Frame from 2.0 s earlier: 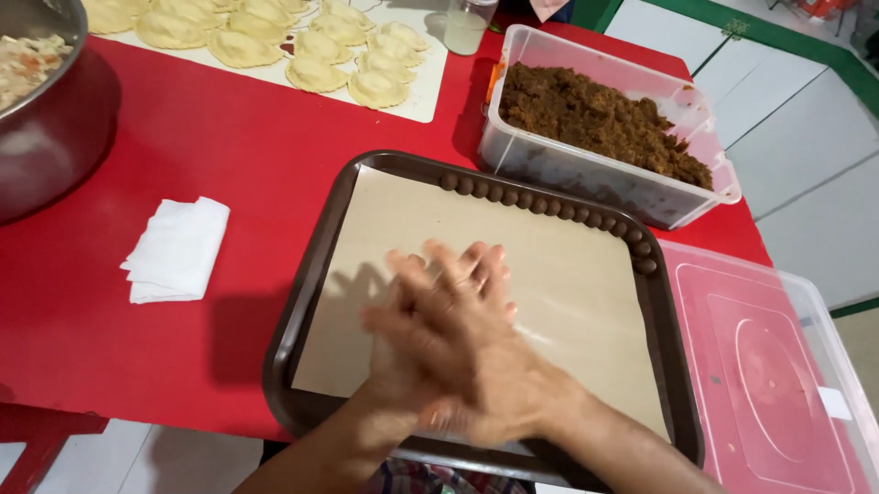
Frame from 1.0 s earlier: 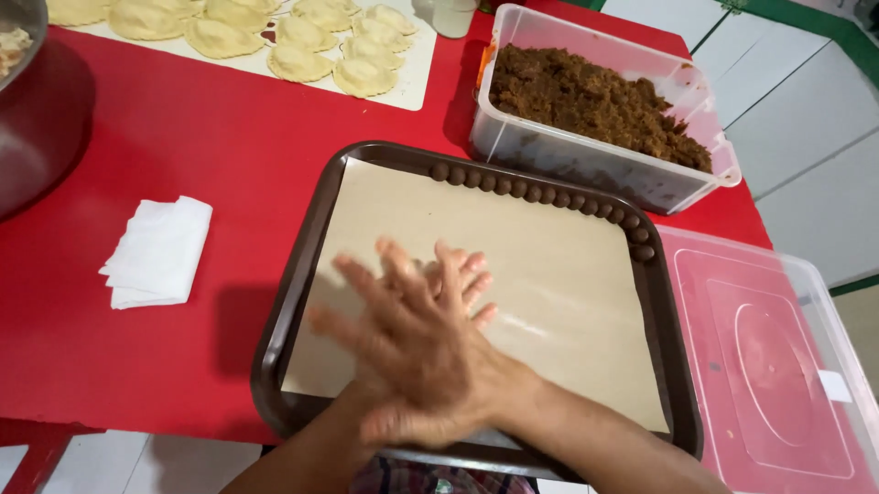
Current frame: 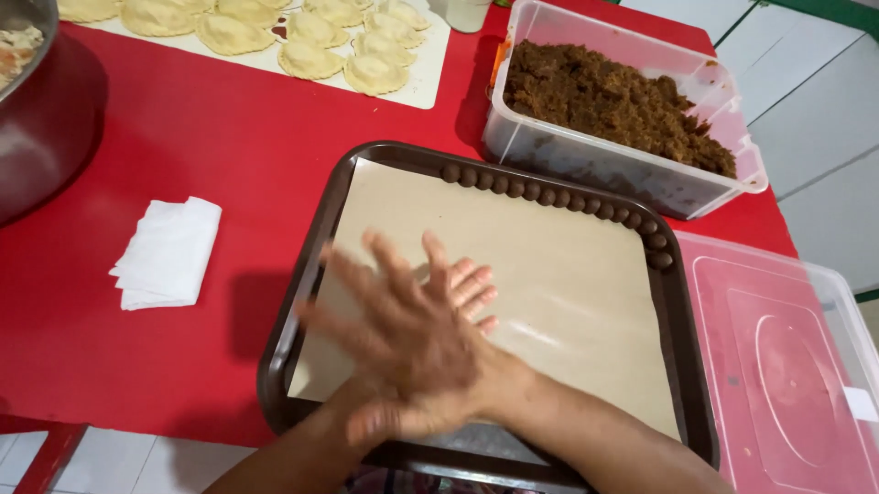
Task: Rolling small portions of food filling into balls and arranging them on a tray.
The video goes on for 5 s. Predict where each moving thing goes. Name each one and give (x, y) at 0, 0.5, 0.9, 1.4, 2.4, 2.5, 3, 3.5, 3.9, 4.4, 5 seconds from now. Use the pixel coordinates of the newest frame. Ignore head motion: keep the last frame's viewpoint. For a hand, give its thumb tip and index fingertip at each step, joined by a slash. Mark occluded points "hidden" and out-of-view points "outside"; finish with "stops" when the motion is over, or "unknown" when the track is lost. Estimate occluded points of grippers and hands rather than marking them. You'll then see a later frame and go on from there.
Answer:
brown filling ball: hidden (417, 307) (419, 165) (423, 167) (435, 172) stops
left hand: (376, 305)/(391, 259) (391, 254)/(421, 278) (381, 113)/(417, 132) (393, 130)/(412, 153) (428, 245)/(444, 228) (426, 274)/(448, 262) (422, 275)/(432, 258) (422, 232)/(434, 232) (552, 146)/(542, 105) (454, 192)/(447, 149) (432, 200)/(424, 175)
right hand: (352, 423)/(314, 291) (519, 117)/(499, 109) (627, 91)/(647, 77) (624, 92)/(641, 85) (616, 100)/(636, 99) (616, 100)/(635, 101) (618, 100)/(634, 105) (617, 99)/(635, 104) (615, 104)/(638, 106) (584, 117)/(600, 92) (580, 126)/(597, 121)

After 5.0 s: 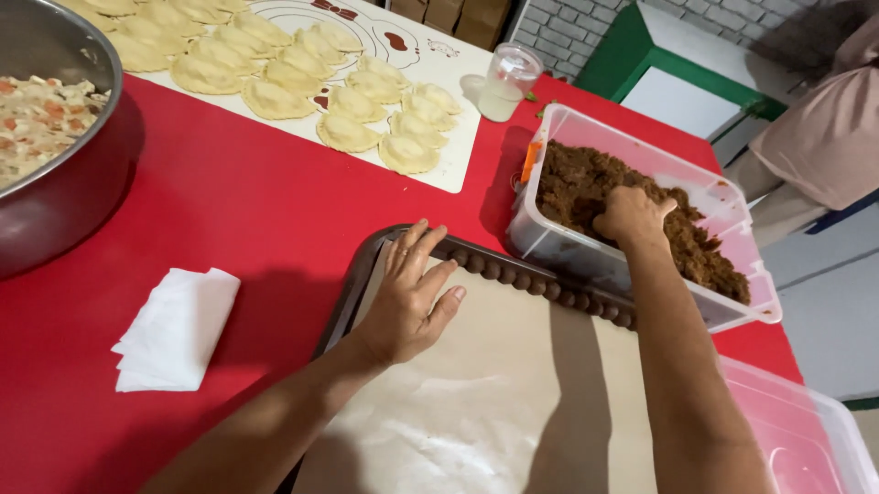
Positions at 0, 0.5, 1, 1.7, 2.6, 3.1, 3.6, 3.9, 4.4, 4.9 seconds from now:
small lump of brown filling: hidden hidden (579, 217) (407, 383) (372, 315) (362, 305) (370, 303) (375, 306) (370, 318) (392, 366)
left hand: (461, 293)/(454, 265) (456, 282)/(451, 263) (428, 232)/(461, 246) (416, 327)/(434, 344) (361, 272)/(402, 290) (351, 266)/(387, 276) (345, 265)/(373, 273) (345, 265)/(382, 276) (344, 272)/(400, 272) (386, 303)/(438, 302)
right hand: (596, 218)/(612, 215) (607, 213)/(619, 208) (599, 212)/(586, 198) (436, 419)/(415, 363) (647, 183)/(633, 179) (584, 239)/(589, 228) (397, 455)/(396, 453) (439, 393)/(438, 389) (573, 249)/(576, 240) (398, 393)/(381, 359)

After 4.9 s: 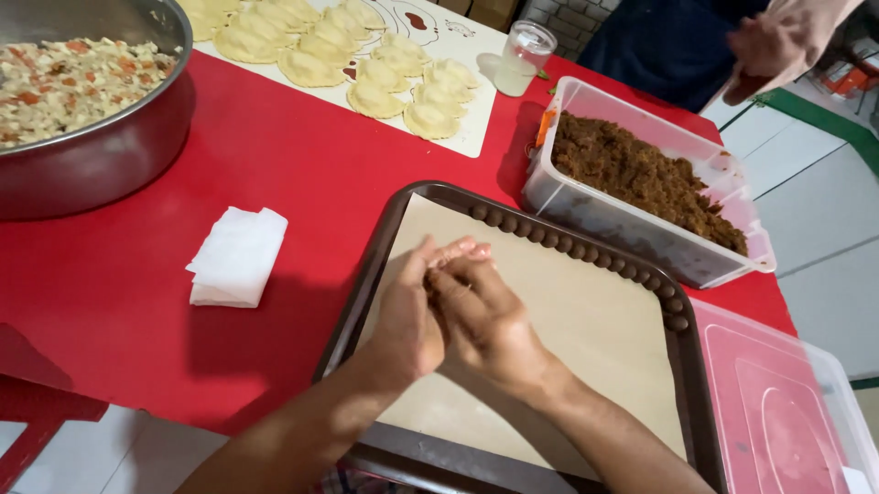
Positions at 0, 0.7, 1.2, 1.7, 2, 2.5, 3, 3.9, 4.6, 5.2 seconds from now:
small lump of brown filling: (433, 285) (466, 311) (479, 314) (490, 337) (504, 341) (514, 336) (510, 333) (524, 342) (530, 351) (532, 352)
left hand: (426, 236)/(470, 240) (439, 252)/(503, 262) (448, 249)/(518, 257) (485, 311)/(507, 296) (489, 306)/(521, 296) (497, 326)/(509, 324) (514, 351)/(524, 330) (525, 342)/(536, 363) (527, 337)/(532, 351) (538, 350)/(535, 366)
right hand: (442, 299)/(428, 269) (485, 322)/(474, 287) (500, 333)/(492, 297) (539, 329)/(529, 296) (510, 346)/(503, 317) (531, 347)/(515, 315) (527, 341)/(516, 323) (535, 350)/(525, 337) (531, 364)/(523, 340) (540, 360)/(530, 351)

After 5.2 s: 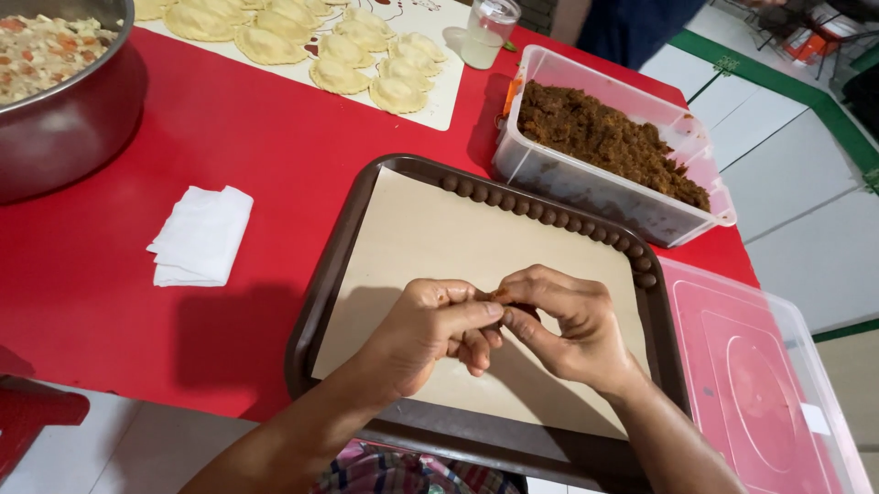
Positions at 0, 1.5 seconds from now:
small lump of brown filling: (494, 305) (413, 279)
left hand: (500, 303)/(501, 320) (407, 240)/(432, 249)
right hand: (500, 310)/(490, 301) (598, 136)/(598, 120)

